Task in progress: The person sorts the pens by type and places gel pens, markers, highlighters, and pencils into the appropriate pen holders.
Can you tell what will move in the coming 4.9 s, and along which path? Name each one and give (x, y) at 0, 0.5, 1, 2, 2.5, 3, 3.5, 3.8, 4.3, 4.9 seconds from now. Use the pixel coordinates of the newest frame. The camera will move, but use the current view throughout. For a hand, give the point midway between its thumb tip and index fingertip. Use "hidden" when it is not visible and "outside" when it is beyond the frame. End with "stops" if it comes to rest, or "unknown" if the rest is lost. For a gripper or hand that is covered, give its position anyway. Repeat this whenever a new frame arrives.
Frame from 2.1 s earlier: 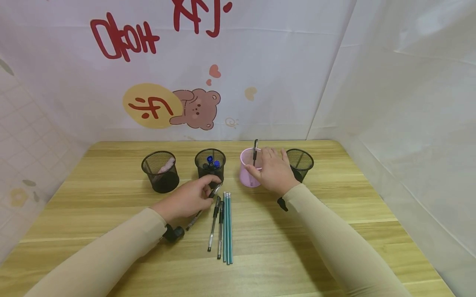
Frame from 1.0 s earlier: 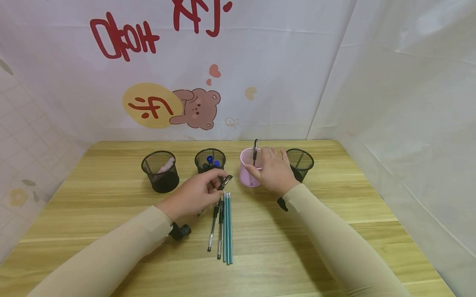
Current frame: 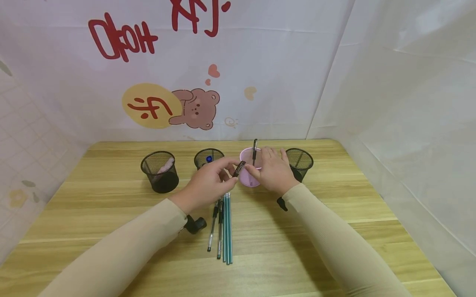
black-capped clear gel pen: (232, 178) (239, 170) (246, 157) (253, 152) (254, 160) (254, 164) (254, 167) stops
left hand: (241, 172) (249, 162) (253, 153) (257, 148) (259, 155) (259, 158) (258, 159) (255, 162) (238, 175) (223, 194)

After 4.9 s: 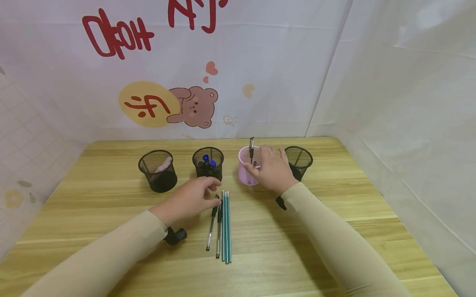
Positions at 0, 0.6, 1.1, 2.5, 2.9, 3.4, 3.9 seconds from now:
black-capped clear gel pen: (212, 223) (212, 223) (210, 222) (201, 217) (201, 216) (204, 208) (210, 197)
left hand: (222, 193) (218, 203) (217, 205) (213, 204) (214, 203) (218, 192) (223, 184)

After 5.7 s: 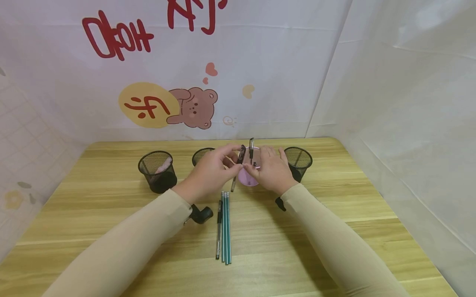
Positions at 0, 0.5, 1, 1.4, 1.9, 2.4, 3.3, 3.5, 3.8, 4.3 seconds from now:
black-capped clear gel pen: (238, 167) (241, 153) (243, 141) (246, 146) (249, 153) (253, 158) stops
left hand: (243, 157) (244, 142) (245, 132) (250, 139) (254, 149) (254, 152) (247, 167) (241, 175) (231, 185) (222, 201)

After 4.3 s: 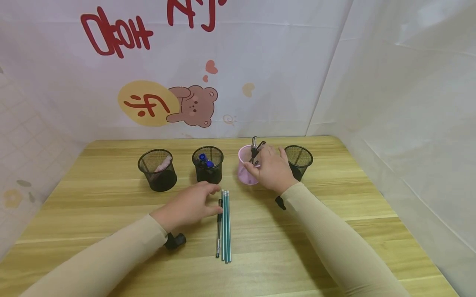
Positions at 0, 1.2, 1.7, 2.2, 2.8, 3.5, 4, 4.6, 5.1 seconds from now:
black-capped clear gel pen: (219, 228) (217, 228) (214, 228) (212, 227) (207, 227) (203, 225) (204, 222) (207, 216) (211, 212)
left hand: (222, 200) (222, 209) (220, 210) (219, 211) (217, 211) (216, 211) (217, 206) (220, 200) (223, 193)

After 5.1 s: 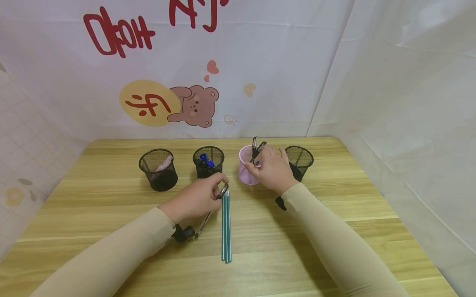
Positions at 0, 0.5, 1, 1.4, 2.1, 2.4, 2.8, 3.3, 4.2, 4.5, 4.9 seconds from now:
black-capped clear gel pen: (211, 212) (218, 204) (223, 197) (229, 190) (238, 175) (241, 166) (243, 154) (246, 143) (251, 146) (251, 150) (251, 153)
left hand: (224, 193) (229, 185) (234, 178) (238, 172) (248, 157) (249, 150) (251, 138) (250, 132) (255, 136) (255, 140) (255, 145)

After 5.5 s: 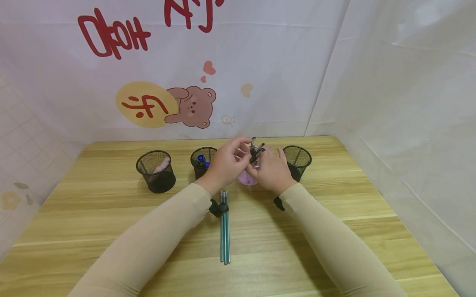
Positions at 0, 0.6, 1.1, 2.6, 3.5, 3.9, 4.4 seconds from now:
left hand: (252, 149) (251, 157) (236, 172) (214, 186) (214, 193) (219, 199) (224, 201)
right hand: (251, 158) (251, 157) (251, 164) (287, 149) (294, 152) stops

